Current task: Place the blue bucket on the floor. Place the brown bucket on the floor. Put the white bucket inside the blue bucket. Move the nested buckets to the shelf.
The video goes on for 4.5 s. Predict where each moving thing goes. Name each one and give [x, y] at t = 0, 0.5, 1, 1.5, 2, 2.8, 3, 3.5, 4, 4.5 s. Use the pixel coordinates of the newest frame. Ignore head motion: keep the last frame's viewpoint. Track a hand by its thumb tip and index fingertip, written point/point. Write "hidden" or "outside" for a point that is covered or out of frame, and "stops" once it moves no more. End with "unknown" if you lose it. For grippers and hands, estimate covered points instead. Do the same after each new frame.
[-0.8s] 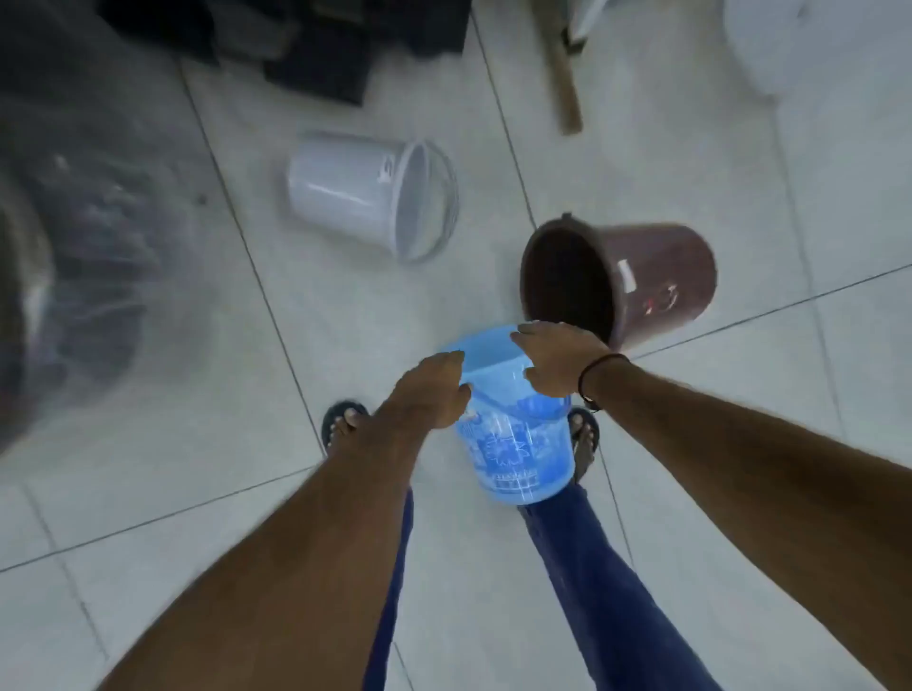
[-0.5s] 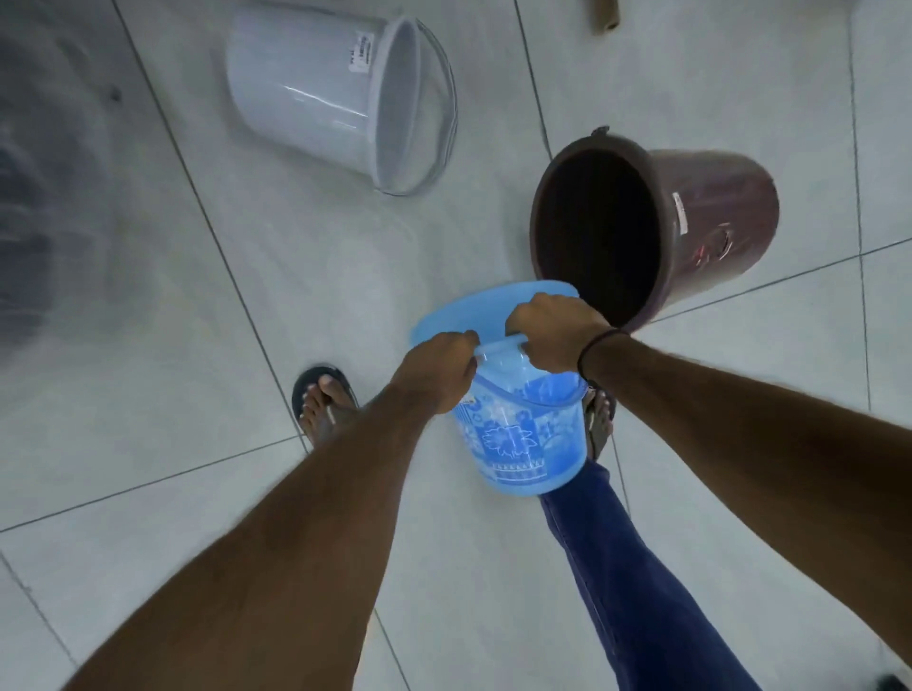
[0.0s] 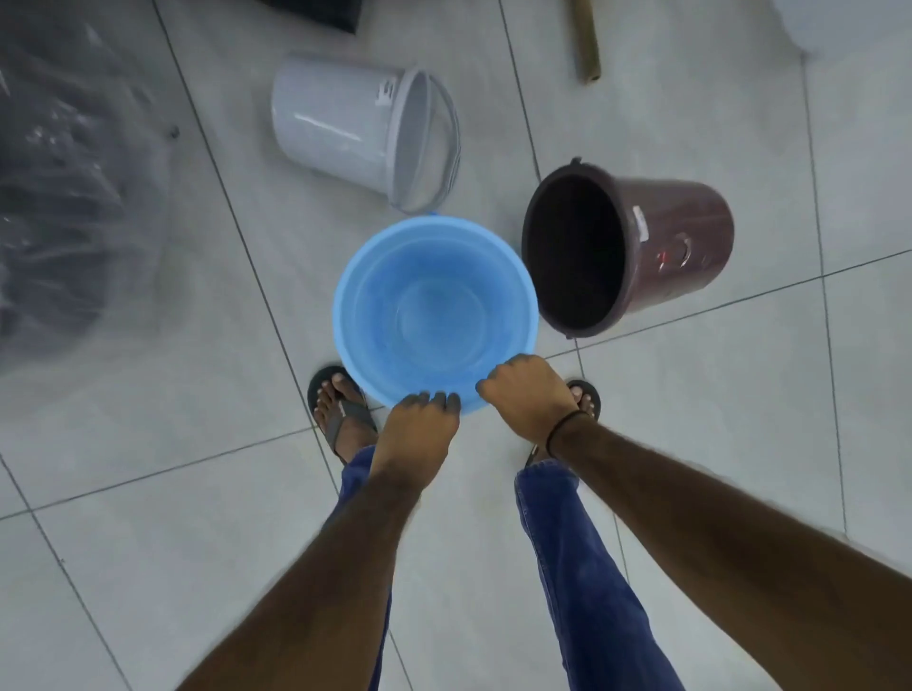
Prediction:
blue plastic bucket: [436, 313] [456, 336] stops
brown plastic bucket: [624, 248] [624, 248] [637, 232] [666, 207] [669, 248] [681, 258] stops
white plastic bucket: [359, 131] [359, 131] [359, 131] [359, 131] [359, 131] [357, 92] [374, 82] [489, 108] [478, 337] [458, 368]
left hand: [422, 457]/[441, 436] [490, 417]/[489, 383] [635, 288]/[626, 282] [656, 292]/[659, 287] [606, 283]/[642, 267] [378, 69]/[401, 85] [339, 34]/[363, 43] [395, 198]/[425, 208] [409, 444]/[428, 445] [401, 415]/[403, 386]
right hand: [507, 393]/[499, 397] [566, 370]/[539, 361] [650, 221]/[653, 225] [750, 280]/[736, 286] [706, 337]/[689, 316] [374, 122]/[381, 129] [383, 106]/[383, 105] [564, 247]/[537, 239] [544, 461]/[535, 454] [501, 415]/[510, 394]

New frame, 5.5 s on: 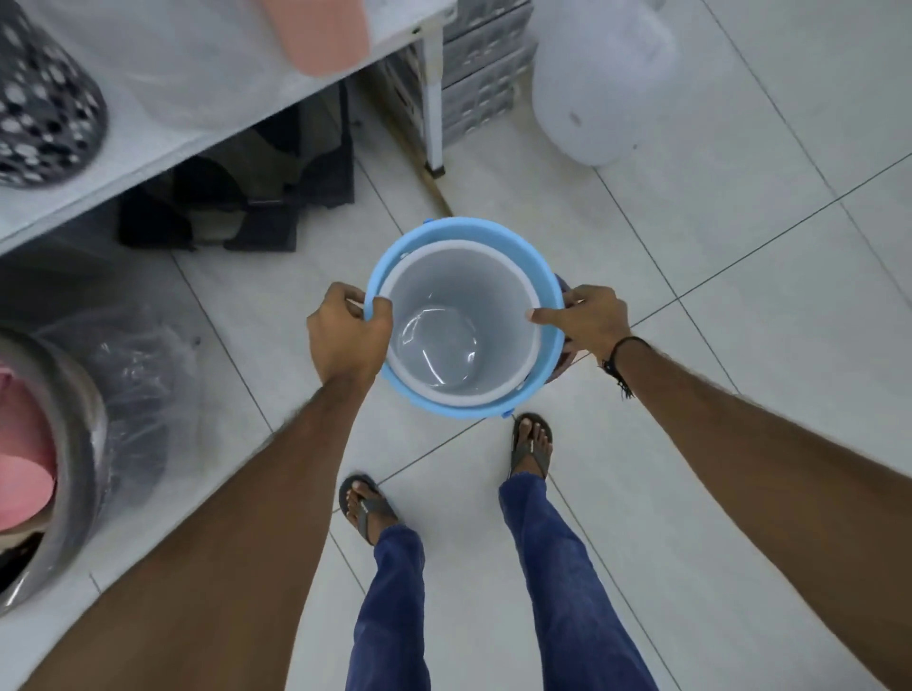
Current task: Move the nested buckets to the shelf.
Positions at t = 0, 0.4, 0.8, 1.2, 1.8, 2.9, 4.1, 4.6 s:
blue plastic bucket: [465, 316] [545, 305] [527, 318] [526, 322] [527, 327] [368, 403] hidden outside
brown plastic bucket: [566, 335] hidden hidden hidden hidden hidden outside outside
white plastic bucket: [459, 322] [548, 304] [529, 318] [529, 322] [533, 325] [359, 411] hidden outside
left hand: [387, 296]/[375, 302] [478, 304]/[473, 316] [469, 327]/[468, 334] [471, 331]/[466, 342] [472, 345]/[466, 353] [328, 446]/[303, 443] unknown
right hand: [535, 312]/[561, 313] [593, 308]/[612, 306] [565, 317]/[579, 322] [576, 304]/[577, 329] [576, 331]/[586, 347] [423, 387]/[444, 376] unknown

